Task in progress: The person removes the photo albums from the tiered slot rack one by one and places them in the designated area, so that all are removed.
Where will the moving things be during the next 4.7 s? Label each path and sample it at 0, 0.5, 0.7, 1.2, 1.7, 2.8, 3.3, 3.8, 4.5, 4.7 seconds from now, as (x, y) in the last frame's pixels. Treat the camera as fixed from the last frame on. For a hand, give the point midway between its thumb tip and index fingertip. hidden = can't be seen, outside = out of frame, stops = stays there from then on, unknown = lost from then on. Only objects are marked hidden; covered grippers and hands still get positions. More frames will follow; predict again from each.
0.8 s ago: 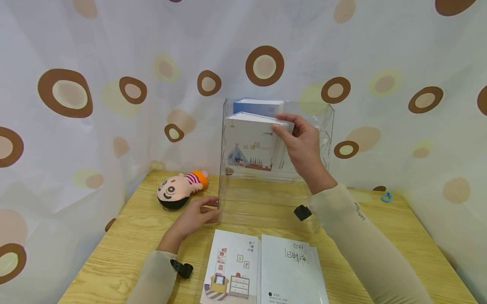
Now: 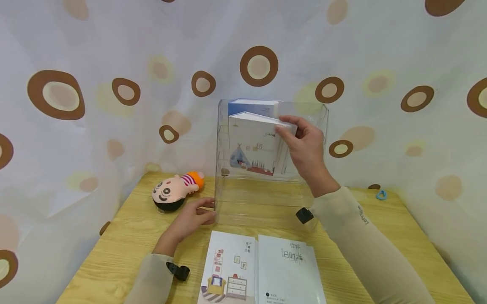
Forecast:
white photo album with teepee illustration: (260, 147) (268, 152) (274, 157) (291, 171) (315, 194) (355, 261) (359, 272) (356, 277) (352, 278) (351, 277)
right hand: (282, 124) (292, 129) (298, 134) (318, 147) (342, 169) (370, 224) (368, 233) (363, 240) (358, 242) (356, 241)

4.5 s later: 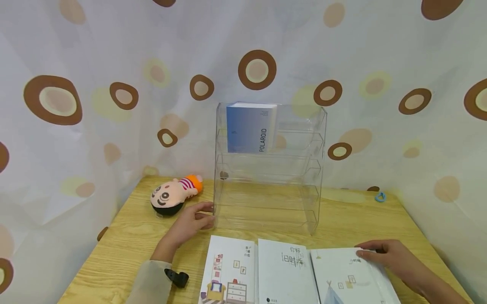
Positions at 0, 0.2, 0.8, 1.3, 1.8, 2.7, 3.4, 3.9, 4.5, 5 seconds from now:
right hand: (358, 244) (356, 244) (354, 249) (356, 252) (357, 252) (356, 238) (334, 193) (314, 160) (297, 125) (286, 110)

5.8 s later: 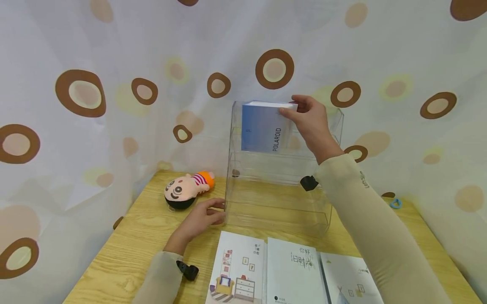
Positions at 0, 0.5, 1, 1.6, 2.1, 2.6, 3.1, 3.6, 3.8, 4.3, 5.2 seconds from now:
blue Polaroid photo album: (267, 127) (267, 127) (267, 128) (266, 127) (265, 126) (267, 124) (272, 119) (283, 123) (290, 129) (317, 152) (391, 205)
right hand: (290, 105) (285, 107) (284, 108) (283, 107) (281, 104) (284, 102) (290, 97) (303, 101) (309, 106) (340, 127) (415, 178)

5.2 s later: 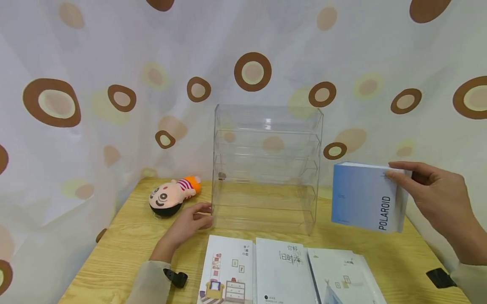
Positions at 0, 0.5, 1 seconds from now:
blue Polaroid photo album: (369, 198) (393, 232) (406, 268)
right hand: (388, 170) (409, 200) (413, 226)

